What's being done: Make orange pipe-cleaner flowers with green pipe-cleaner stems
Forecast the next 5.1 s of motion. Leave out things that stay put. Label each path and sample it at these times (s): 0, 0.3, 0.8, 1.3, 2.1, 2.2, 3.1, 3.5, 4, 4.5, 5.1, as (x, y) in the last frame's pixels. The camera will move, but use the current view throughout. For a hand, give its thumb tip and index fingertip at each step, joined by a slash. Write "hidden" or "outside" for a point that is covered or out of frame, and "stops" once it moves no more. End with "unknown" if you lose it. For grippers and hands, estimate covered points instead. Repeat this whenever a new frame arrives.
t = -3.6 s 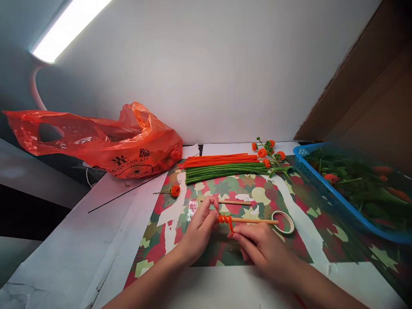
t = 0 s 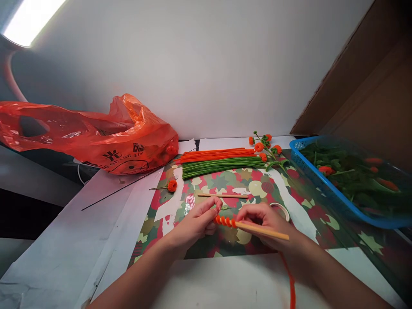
thick wooden dowel: (248, 227) (246, 235) (233, 214) (237, 205) (243, 217) (242, 212) (244, 212) (254, 222) (244, 199) (256, 232) (236, 224)
orange pipe cleaner: (230, 223) (232, 229) (225, 213) (229, 207) (233, 216) (235, 214) (235, 215) (228, 224) (230, 208) (232, 227) (229, 223)
left hand: (221, 206)/(217, 213) (224, 208)/(219, 218) (211, 201)/(212, 204) (211, 196)/(208, 201) (211, 202)/(211, 209) (209, 200)/(208, 206) (213, 204)/(214, 210) (227, 210)/(226, 213) (218, 201)/(219, 207) (222, 211)/(226, 217) (217, 211)/(219, 219)
right hand: (237, 224)/(239, 226) (238, 223)/(243, 234) (239, 220)/(237, 225) (236, 226)/(235, 232) (236, 222)/(234, 221) (239, 228)/(234, 217) (236, 218)/(236, 211) (227, 230)/(227, 226) (237, 215)/(233, 207) (242, 213)/(252, 228) (239, 218)/(247, 233)

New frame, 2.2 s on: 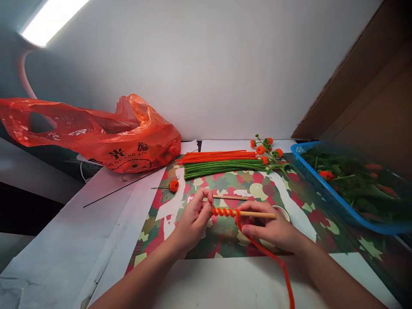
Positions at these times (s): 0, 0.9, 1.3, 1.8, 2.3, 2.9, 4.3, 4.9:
thick wooden dowel: (243, 214) (246, 213) (255, 223) (246, 201) (258, 233) (238, 225) (246, 236) (237, 215)
orange pipe cleaner: (236, 215) (237, 216) (229, 224) (232, 209) (233, 228) (231, 224) (231, 232) (232, 214)
left hand: (211, 200)/(210, 206) (216, 204)/(216, 210) (229, 211)/(228, 214) (220, 202)/(221, 208) (225, 212)/(228, 218) (219, 212)/(220, 220) (222, 217)/(224, 232) (219, 207)/(225, 215)
right hand: (240, 229)/(235, 218) (238, 220)/(237, 213) (229, 230)/(229, 227) (239, 216)/(234, 208) (244, 214)/(253, 230) (241, 219)/(248, 235) (238, 227)/(245, 235) (238, 214)/(234, 222)

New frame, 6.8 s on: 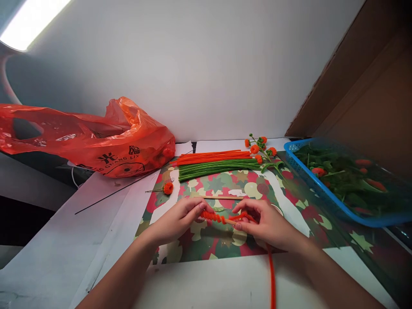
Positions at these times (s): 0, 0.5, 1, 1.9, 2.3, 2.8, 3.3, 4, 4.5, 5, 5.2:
thick wooden dowel: (230, 222) (223, 205) (217, 192) (216, 200) (211, 191) (215, 195) stops
orange pipe cleaner: (222, 220) (215, 202) (214, 194) (212, 203) (205, 196) (208, 202) stops
left hand: (207, 204)/(212, 216) (197, 192)/(205, 199) (197, 201)/(198, 211) (199, 206)/(200, 223) (193, 201)/(199, 216) (196, 205)/(201, 221) (196, 204)/(202, 220) (195, 206)/(202, 220) (194, 207)/(199, 224) stops
right hand: (236, 224)/(235, 216) (242, 198)/(238, 206) (227, 193)/(225, 202) (227, 196)/(225, 203) (220, 189)/(214, 193) (223, 195)/(216, 196) (224, 196)/(216, 195) (223, 195)/(215, 193) (221, 193)/(218, 189) (222, 193)/(219, 193) (222, 193)/(219, 196)

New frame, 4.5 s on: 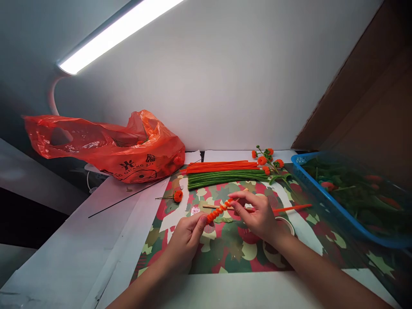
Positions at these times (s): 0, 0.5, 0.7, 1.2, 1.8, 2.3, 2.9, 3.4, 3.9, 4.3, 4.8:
thick wooden dowel: (227, 204) (227, 205) (226, 206) (226, 206) (226, 205) (227, 207) (231, 214) (227, 206) (225, 204) (226, 205) (234, 211)
orange pipe cleaner: (220, 210) (220, 211) (219, 212) (219, 212) (219, 211) (220, 214) (224, 219) (222, 210) (220, 209) (221, 209) (215, 222)
left hand: (206, 217)/(210, 234) (207, 216)/(210, 233) (207, 218)/(208, 235) (206, 219)/(210, 235) (207, 218)/(209, 235) (208, 220)/(211, 236) (205, 221)/(206, 242) (209, 215)/(209, 233) (204, 213)/(207, 231) (208, 213)/(212, 229) (209, 212)/(216, 216)
right hand: (232, 204)/(229, 199) (233, 204)/(231, 203) (233, 203)/(230, 206) (232, 203)/(229, 206) (233, 202)/(226, 198) (233, 203)/(228, 206) (236, 201)/(248, 200) (242, 198)/(250, 206) (238, 198)/(230, 195) (238, 192)/(234, 200) (217, 220)/(214, 220)

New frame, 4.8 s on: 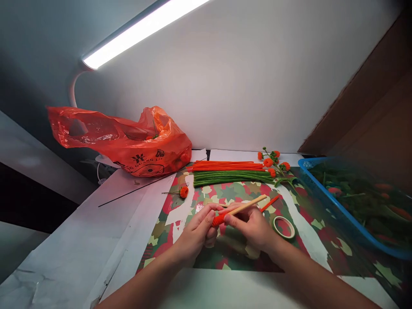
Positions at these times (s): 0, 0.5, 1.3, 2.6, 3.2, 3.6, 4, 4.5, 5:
thick wooden dowel: (239, 209) (237, 210) (240, 214) (244, 219) (252, 244) (236, 224) (237, 216) (222, 202) (233, 217)
orange pipe cleaner: (221, 219) (221, 220) (222, 223) (222, 227) (230, 244) (226, 225) (226, 220) (219, 204) (225, 218)
left hand: (215, 209)/(222, 213) (217, 213)/(218, 224) (225, 224)/(224, 238) (223, 233)/(219, 242) (224, 242)/(217, 260) (221, 227)/(211, 242) (218, 222)/(215, 240) (213, 209)/(208, 225) (219, 222)/(213, 237)
right hand: (224, 217)/(220, 217) (226, 217)/(220, 217) (224, 226)/(225, 223) (227, 225)/(231, 229) (234, 236)/(241, 242) (238, 223)/(246, 230) (234, 215)/(236, 220) (234, 216)/(238, 227) (245, 206)/(248, 214)

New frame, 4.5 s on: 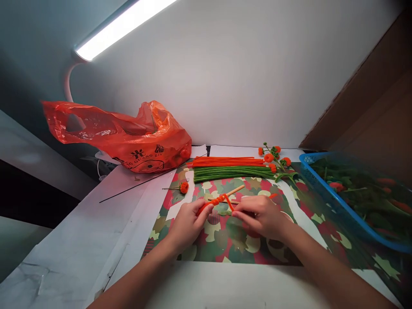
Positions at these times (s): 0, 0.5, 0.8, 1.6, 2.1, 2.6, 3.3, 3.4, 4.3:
thick wooden dowel: (223, 197) (233, 212) (229, 202) (235, 207) (237, 210) (225, 192) (230, 196) (230, 196) (234, 200)
orange pipe cleaner: (220, 199) (226, 213) (223, 205) (229, 210) (234, 211) (224, 192) (230, 196) (230, 196) (229, 203)
left hand: (214, 204)/(209, 220) (220, 217)/(214, 232) (217, 209)/(211, 226) (216, 214)/(208, 231) (216, 215)/(210, 231) (209, 200)/(206, 217) (214, 204)/(211, 222) (214, 204)/(210, 221) (218, 209)/(214, 225)
right hand: (234, 211)/(238, 222) (245, 201)/(248, 209) (240, 203)/(244, 213) (245, 198)/(246, 206) (249, 191)/(251, 201) (249, 191)/(248, 199) (250, 189)/(252, 191) (249, 189)/(253, 193) (241, 198)/(237, 194)

